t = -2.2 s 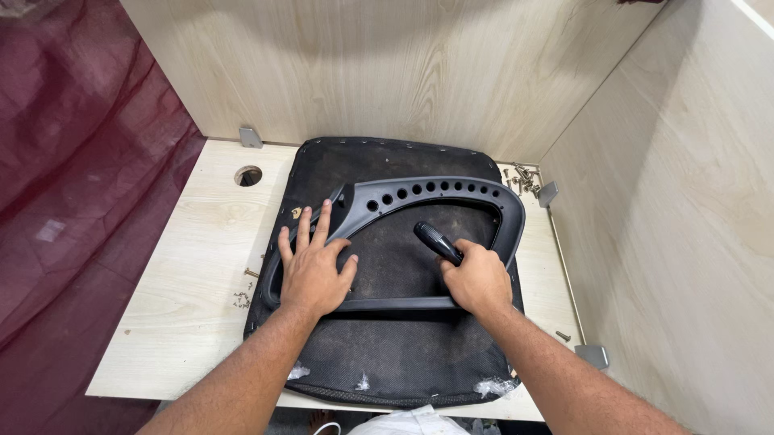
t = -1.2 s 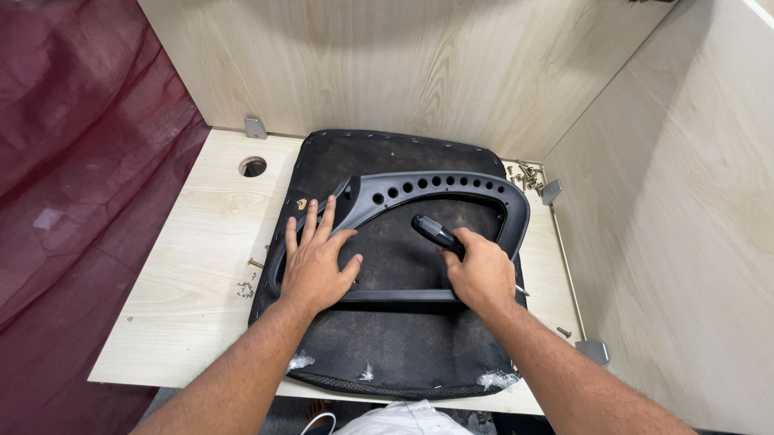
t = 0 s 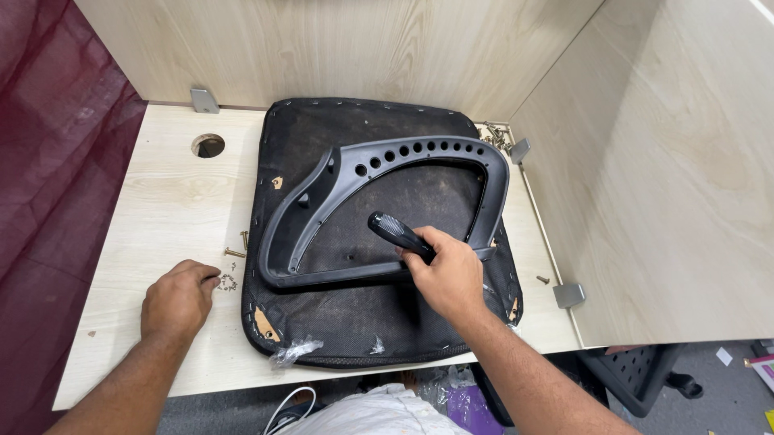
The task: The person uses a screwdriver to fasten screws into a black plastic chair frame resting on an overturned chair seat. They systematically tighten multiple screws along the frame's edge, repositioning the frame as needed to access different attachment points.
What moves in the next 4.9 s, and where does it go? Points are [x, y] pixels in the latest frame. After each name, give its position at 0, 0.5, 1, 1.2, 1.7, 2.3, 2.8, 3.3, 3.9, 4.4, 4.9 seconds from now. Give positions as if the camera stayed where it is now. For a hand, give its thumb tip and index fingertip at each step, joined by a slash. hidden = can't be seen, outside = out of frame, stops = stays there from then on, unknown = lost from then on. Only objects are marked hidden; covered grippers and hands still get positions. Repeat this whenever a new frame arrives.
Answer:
black-handled screwdriver: [416, 245] [412, 241] [414, 238] [416, 232] [437, 206] [412, 225] [378, 221] [379, 208] [376, 210] [378, 214] [379, 223]
small metal screw: hidden [220, 272] [284, 241] [284, 242] [286, 254] [277, 269] [296, 252] [296, 246] [292, 252] stops
left hand: [217, 284]/[214, 279] [221, 278]/[217, 275] [284, 247]/[280, 241] [284, 250]/[280, 242] [283, 264]/[282, 255] [273, 275]/[272, 268] [293, 263]/[290, 255] [291, 259]/[291, 246] [286, 261]/[288, 253] [288, 261]/[288, 248] [286, 260]/[285, 241]
right hand: [407, 254]/[405, 245] [392, 248]/[406, 249] [386, 248]/[407, 235] [398, 240]/[406, 230] [419, 216]/[427, 194] [402, 241]/[406, 211] [368, 234]/[370, 204] [383, 207]/[385, 189] [384, 206]/[385, 190] [384, 208]/[392, 205] [383, 217]/[391, 217]

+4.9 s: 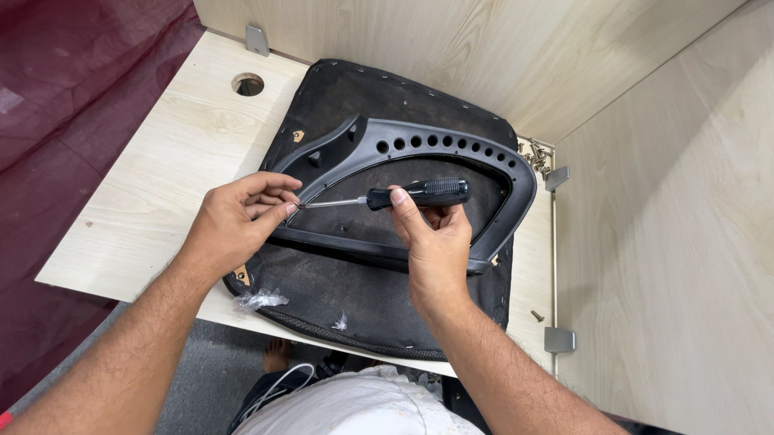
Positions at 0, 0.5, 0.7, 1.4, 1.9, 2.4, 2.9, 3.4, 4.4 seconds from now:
black-handled screwdriver: [392, 197] [393, 194] [395, 192] [395, 197] [386, 198] [335, 184] [321, 182] [318, 179] [295, 187]
small metal screw: [299, 205] [300, 200] [301, 198] [303, 200] [299, 206] [277, 217] [271, 220] stops
left hand: [292, 207]/[297, 189] [289, 202]/[297, 195] [292, 203]/[299, 195] [295, 204]/[303, 197] [275, 218]/[274, 192] [243, 225]/[242, 211] stops
right hand: [397, 191]/[406, 196] [408, 192]/[417, 192] [408, 191]/[417, 191] [402, 197]/[414, 191] [390, 202]/[405, 190] [317, 199]/[327, 176] [301, 200]/[311, 175] [299, 200]/[309, 173] [280, 212]/[285, 187]

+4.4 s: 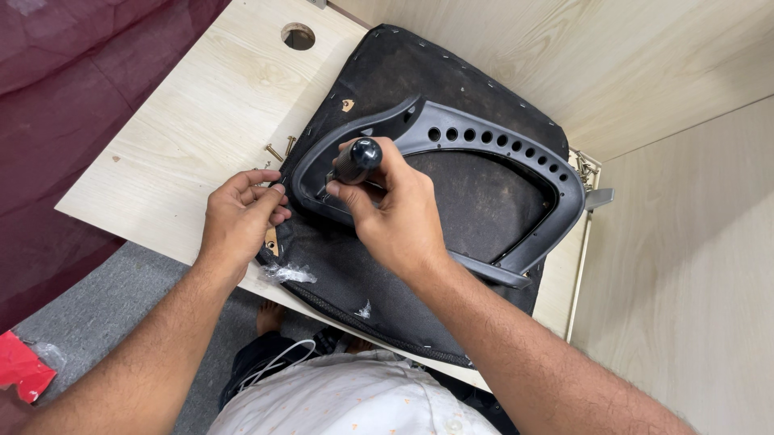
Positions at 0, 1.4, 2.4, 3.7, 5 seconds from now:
black-handled screwdriver: [356, 164] [370, 166] [368, 169] [322, 122] [265, 131]
left hand: [279, 190]/[279, 177] [280, 190]/[280, 178] [278, 190]/[279, 178] [322, 137]/[315, 95] [290, 141]/[270, 98]
right hand: [334, 187]/[345, 161] [346, 187]/[359, 157] [344, 190]/[357, 159] [314, 149]/[328, 100] [305, 168]/[264, 108]

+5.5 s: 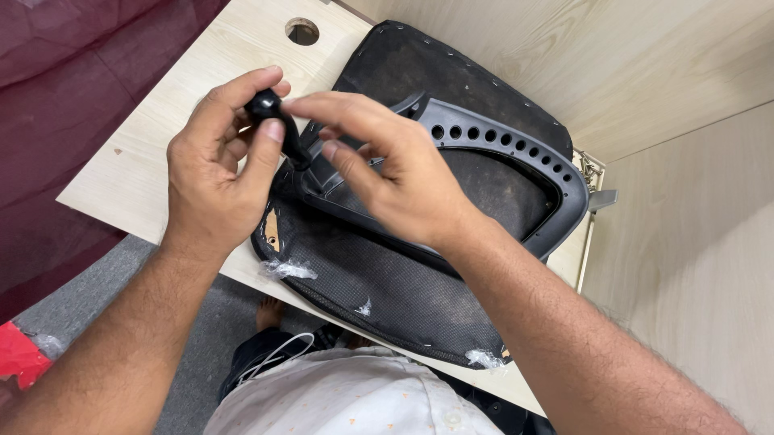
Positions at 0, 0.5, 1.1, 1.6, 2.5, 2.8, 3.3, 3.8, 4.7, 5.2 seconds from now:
black-handled screwdriver: [284, 133] [276, 139] [288, 132] [297, 130] [294, 129] [296, 134] [315, 141] [286, 133] [279, 143] [292, 138]
left hand: [281, 126]/[274, 87] [270, 103]/[270, 85] [295, 100]/[290, 70] [297, 108]/[298, 83] [284, 106]/[291, 76] [298, 114]/[299, 76] [317, 134]/[288, 62] [304, 162]/[308, 147] [306, 174]/[307, 168] [311, 175]/[315, 165]
right hand: [333, 153]/[292, 108] [352, 151]/[334, 109] [362, 153]/[344, 125] [368, 151]/[351, 128] [367, 155]/[351, 131] [367, 151]/[351, 127] [320, 133]/[295, 89] [265, 154]/[261, 117] [275, 158]/[245, 122] [273, 157]/[280, 109]

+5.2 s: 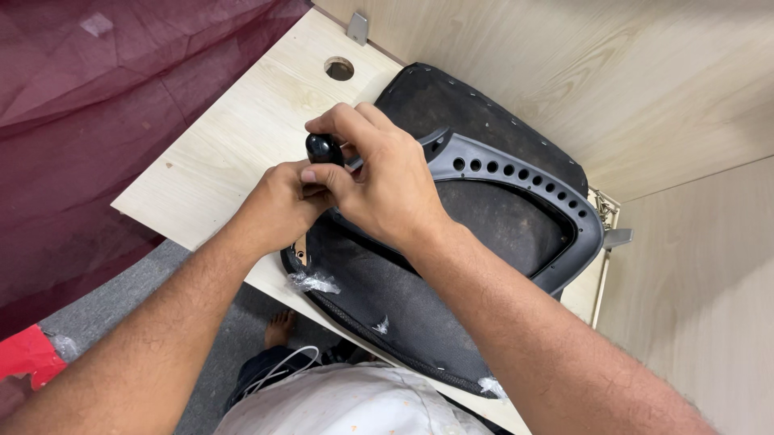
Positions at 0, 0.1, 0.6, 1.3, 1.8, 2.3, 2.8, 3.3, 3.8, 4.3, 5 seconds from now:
black-handled screwdriver: [324, 156] [328, 154] [344, 157] [331, 159] [338, 165] [334, 160] [342, 159] [341, 158] [470, 165] [473, 228] [479, 226]
left hand: [337, 191]/[340, 182] [337, 193]/[338, 185] [341, 193]/[343, 185] [339, 197]/[334, 187] [343, 200]/[341, 191] [345, 196]/[340, 192] [345, 199]/[346, 189] [344, 198]/[345, 187] [278, 186]/[283, 171] [267, 184]/[270, 179] [283, 166]/[281, 158]
right hand: [308, 171]/[318, 130] [314, 174]/[319, 130] [320, 168]/[322, 127] [318, 178]/[313, 135] [318, 175]/[317, 135] [317, 184]/[297, 132] [317, 167]/[299, 130] [329, 179]/[336, 137] [506, 150]/[525, 133] [535, 227]/[527, 227] [534, 224]/[528, 224]

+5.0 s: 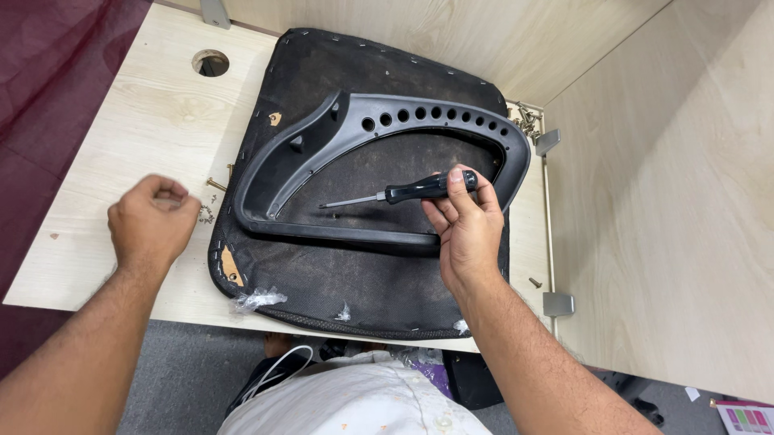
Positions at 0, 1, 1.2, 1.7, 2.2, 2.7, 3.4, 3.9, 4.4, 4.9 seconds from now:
black-handled screwdriver: [409, 192] [434, 191] [433, 191] [431, 189] [399, 140] [378, 137] [365, 146] stops
black plastic armrest frame: [387, 127] [387, 127] [387, 127] [387, 127] [379, 123] [364, 121] stops
small metal screw: [190, 197] [314, 170] [316, 170] [316, 175] [325, 176] stops
left hand: [192, 202]/[187, 195] [313, 176]/[310, 176] [316, 175]/[310, 174] [320, 178]/[316, 173] [323, 185]/[303, 135] [301, 170]/[318, 178] [303, 173]/[321, 177] stops
right hand: [458, 172]/[455, 172] [471, 177]/[476, 168] [470, 177]/[475, 168] [469, 176]/[473, 167] [408, 137]/[423, 104] [380, 137]/[398, 95] [365, 150]/[378, 115] stops

